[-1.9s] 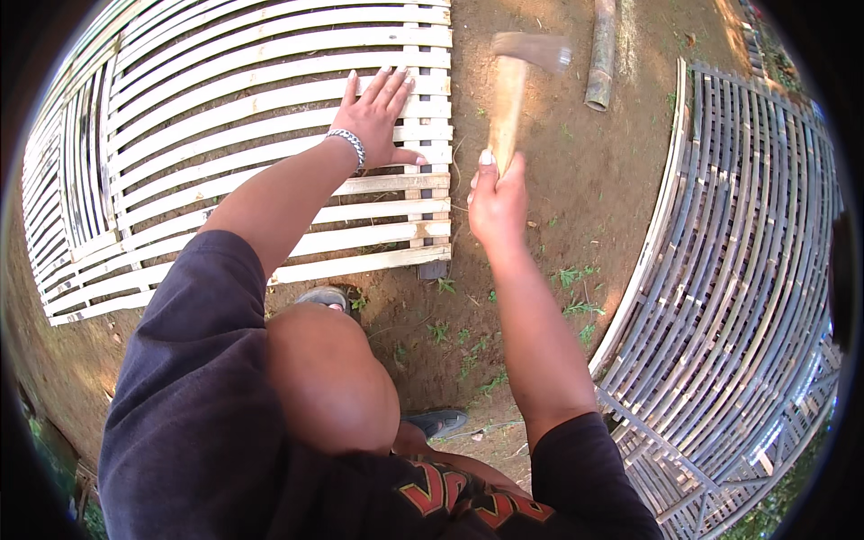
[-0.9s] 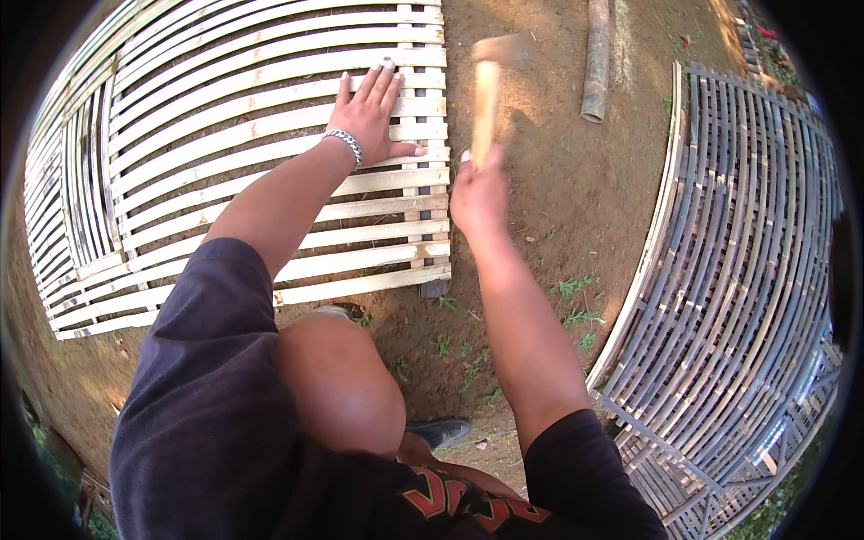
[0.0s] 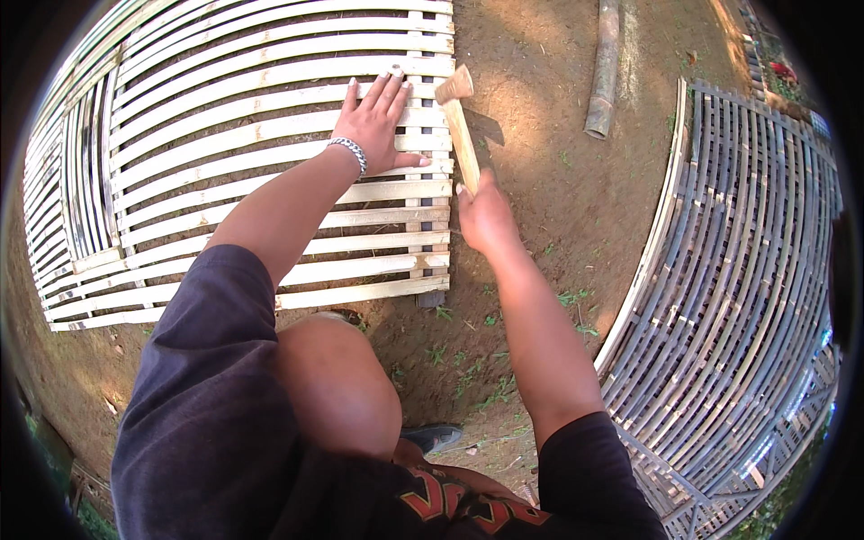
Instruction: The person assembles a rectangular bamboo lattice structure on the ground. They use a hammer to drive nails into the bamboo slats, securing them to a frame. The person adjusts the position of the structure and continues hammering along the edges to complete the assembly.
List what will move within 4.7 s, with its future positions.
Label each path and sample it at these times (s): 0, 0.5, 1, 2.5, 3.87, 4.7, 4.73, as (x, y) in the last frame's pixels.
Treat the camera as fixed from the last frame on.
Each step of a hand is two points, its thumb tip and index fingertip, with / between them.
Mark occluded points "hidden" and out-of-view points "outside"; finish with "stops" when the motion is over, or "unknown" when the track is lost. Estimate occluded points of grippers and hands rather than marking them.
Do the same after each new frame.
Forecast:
wooden-handled hatchet: (459, 132) (506, 107) (560, 267) (535, 314) stops
pale bamboo lattice panel: (229, 135) (229, 135) (229, 135) (213, 154) (209, 153) (217, 164) (211, 175)
flat dark grey bar: (428, 229) (428, 229) (428, 229) (407, 253) (404, 244) (410, 249) (410, 249)
right hand: (469, 181)/(486, 173) (473, 172)/(490, 168) (539, 305)/(555, 296) (403, 308)/(411, 284) (400, 300)/(415, 281) (445, 302)/(466, 287) (457, 304)/(479, 290)

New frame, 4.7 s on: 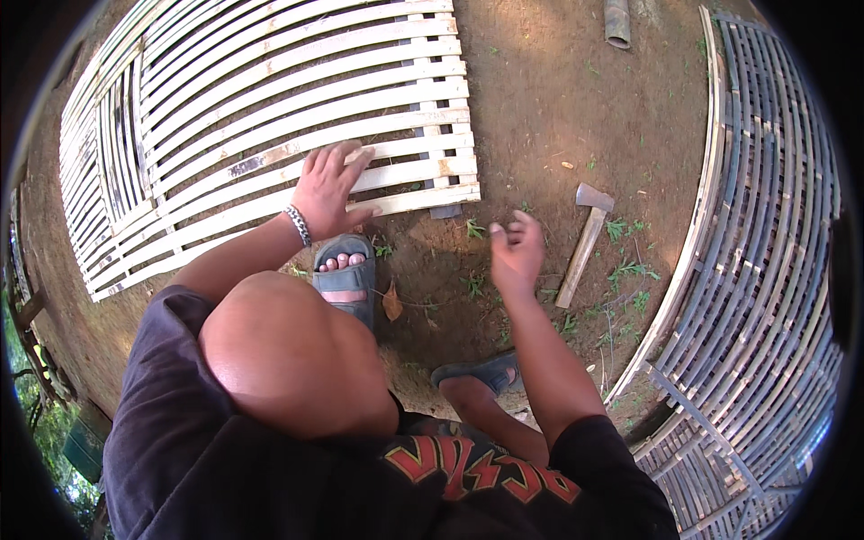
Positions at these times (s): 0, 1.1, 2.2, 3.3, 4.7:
wooden-handled hatchet: (586, 242) (474, 189) (474, 175) (486, 184) (479, 48)
left hand: (374, 209)/(374, 146) (407, 178)/(404, 128) stops
right hand: (498, 230)/(522, 215) (500, 240)/(508, 214) (503, 225)/(514, 200) (499, 238)/(515, 220) (481, 113)/(506, 83)

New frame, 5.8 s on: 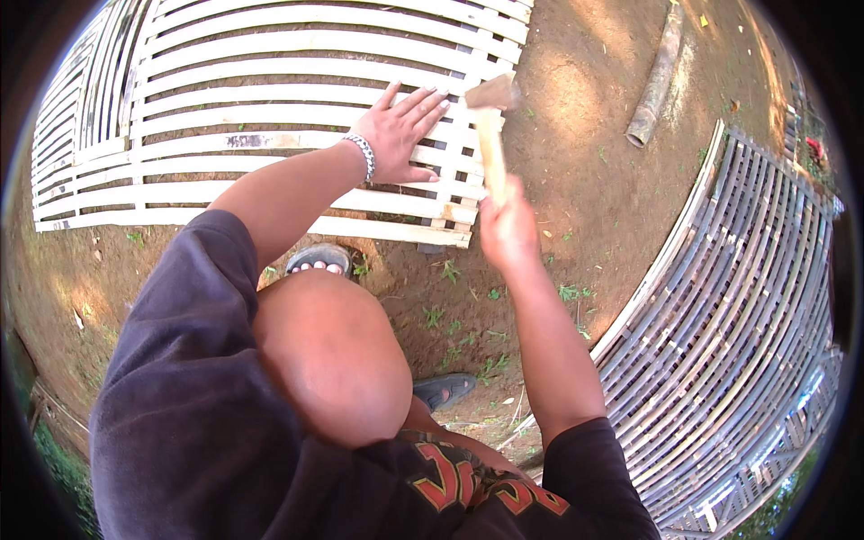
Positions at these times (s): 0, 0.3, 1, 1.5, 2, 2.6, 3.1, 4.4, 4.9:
wooden-handled hatchet: (491, 146) (484, 162) (551, 133) (629, 9) outside (517, 33) (519, 50) (688, 120) (688, 120)
pale bamboo lattice panel: (243, 78) (243, 78) (243, 78) (243, 78) (243, 78) (243, 78) (243, 78) (243, 78) (243, 26)
right hand: (488, 195)/(506, 180) (483, 205)/(498, 193) (522, 172)/(542, 150) (581, 45)/(605, 33) (567, 39)/(581, 24) (522, 89)/(536, 79) (515, 116)/(529, 114) (529, 142)/(533, 118) (478, 124)/(468, 112)

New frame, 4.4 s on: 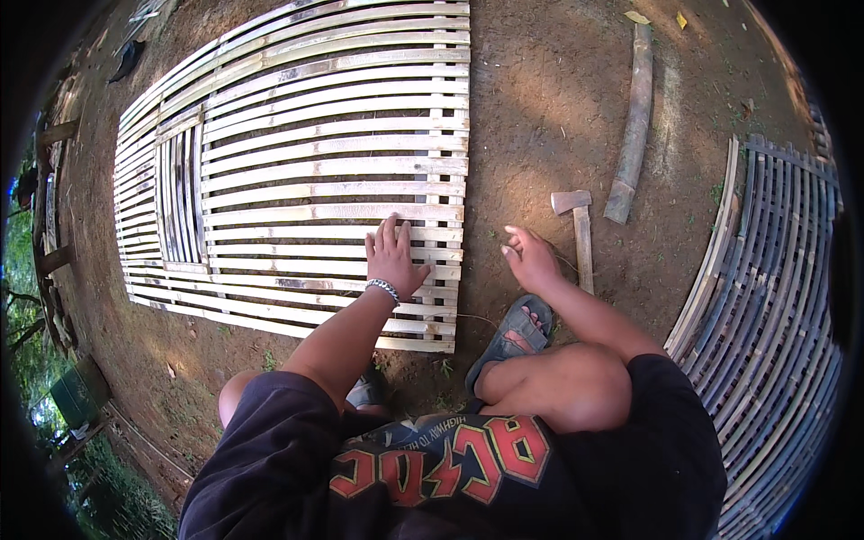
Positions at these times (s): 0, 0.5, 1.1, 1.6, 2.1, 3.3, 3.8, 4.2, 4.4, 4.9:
pale bamboo lattice panel: (277, 175) (286, 176) (287, 175) (289, 164) (293, 158) (296, 150) (299, 144) (295, 155) (299, 154) (297, 162)
flat dark grey bar: hidden hidden hidden hidden (470, 90) (459, 73) (464, 66) hidden hidden hidden
left hand: (428, 265)/(402, 222) (419, 254)/(397, 223) (411, 258)/(385, 230) (409, 261)/(383, 231) (408, 263)/(382, 235) (407, 258)/(382, 232) (406, 256)/(385, 232) stops
right hand: (505, 254)/(508, 229) (453, 251)/(452, 236) (445, 302)/(414, 279) (431, 265)/(403, 249) (440, 191)/(422, 161) (435, 189)/(415, 163) (430, 180)/(416, 146) (461, 202)/(460, 157) (448, 192)/(446, 146) (445, 185)/(431, 144)

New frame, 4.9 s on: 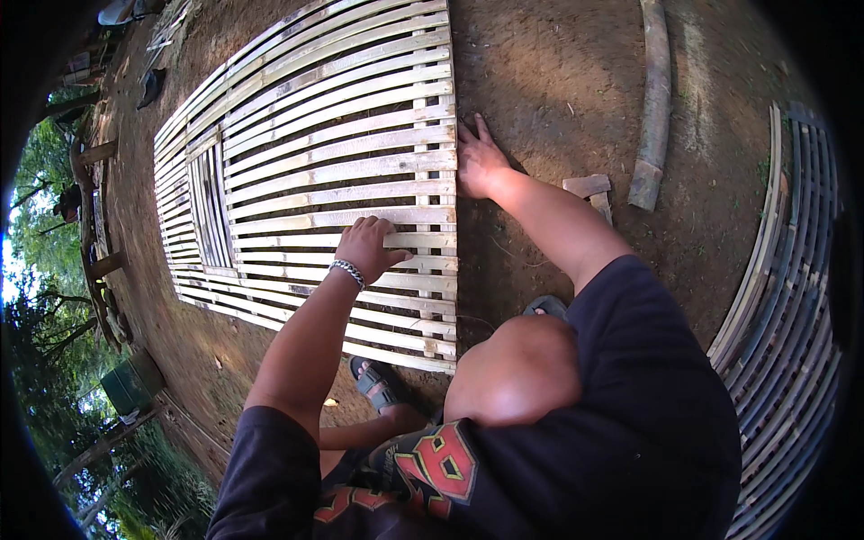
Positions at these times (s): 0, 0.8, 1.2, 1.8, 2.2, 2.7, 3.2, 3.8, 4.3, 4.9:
wooden-handled hatchet: (601, 207) (601, 207) (601, 207) (603, 224) (560, 206) (468, 200) (474, 189) (471, 186) (465, 193) (478, 183)
pale bamboo lattice panel: (290, 178) (289, 179) (288, 192) (292, 200) stops
left hand: (406, 255)/(387, 232) (407, 255)/(391, 231) (408, 252)/(393, 230) (426, 110)/(391, 86) unknown
right hand: (448, 181)/(427, 141) (458, 178)/(438, 138) (515, 187)/(522, 149) (610, 280)/(631, 256) (556, 251)/(566, 243) (479, 245)/(501, 231) (477, 232)/(496, 221) (492, 225)/(504, 229) (484, 237)/(500, 235) (483, 227)/(499, 221)

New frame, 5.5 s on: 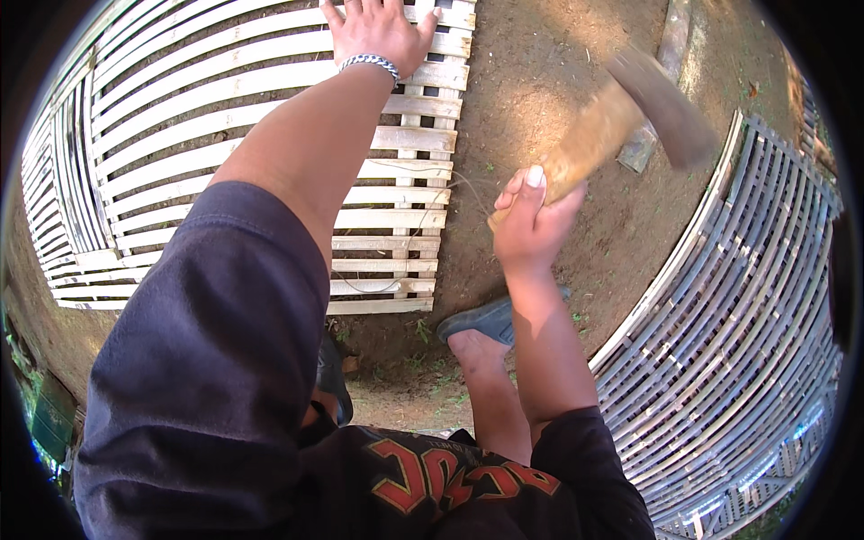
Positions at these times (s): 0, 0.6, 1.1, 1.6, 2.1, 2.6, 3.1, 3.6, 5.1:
wooden-handled hatchet: (591, 140) (537, 138) (789, 313) (546, 146) (546, 77) (527, 114) (536, 106) (512, 88) (514, 78)
right hand: (537, 166)/(536, 165) (510, 179)/(517, 182) (789, 294)/(784, 283) (528, 189)/(542, 165) (510, 119)/(541, 106) (501, 160)/(532, 135) (533, 124)/(540, 101) (541, 122)/(535, 101) (546, 112)/(544, 95)

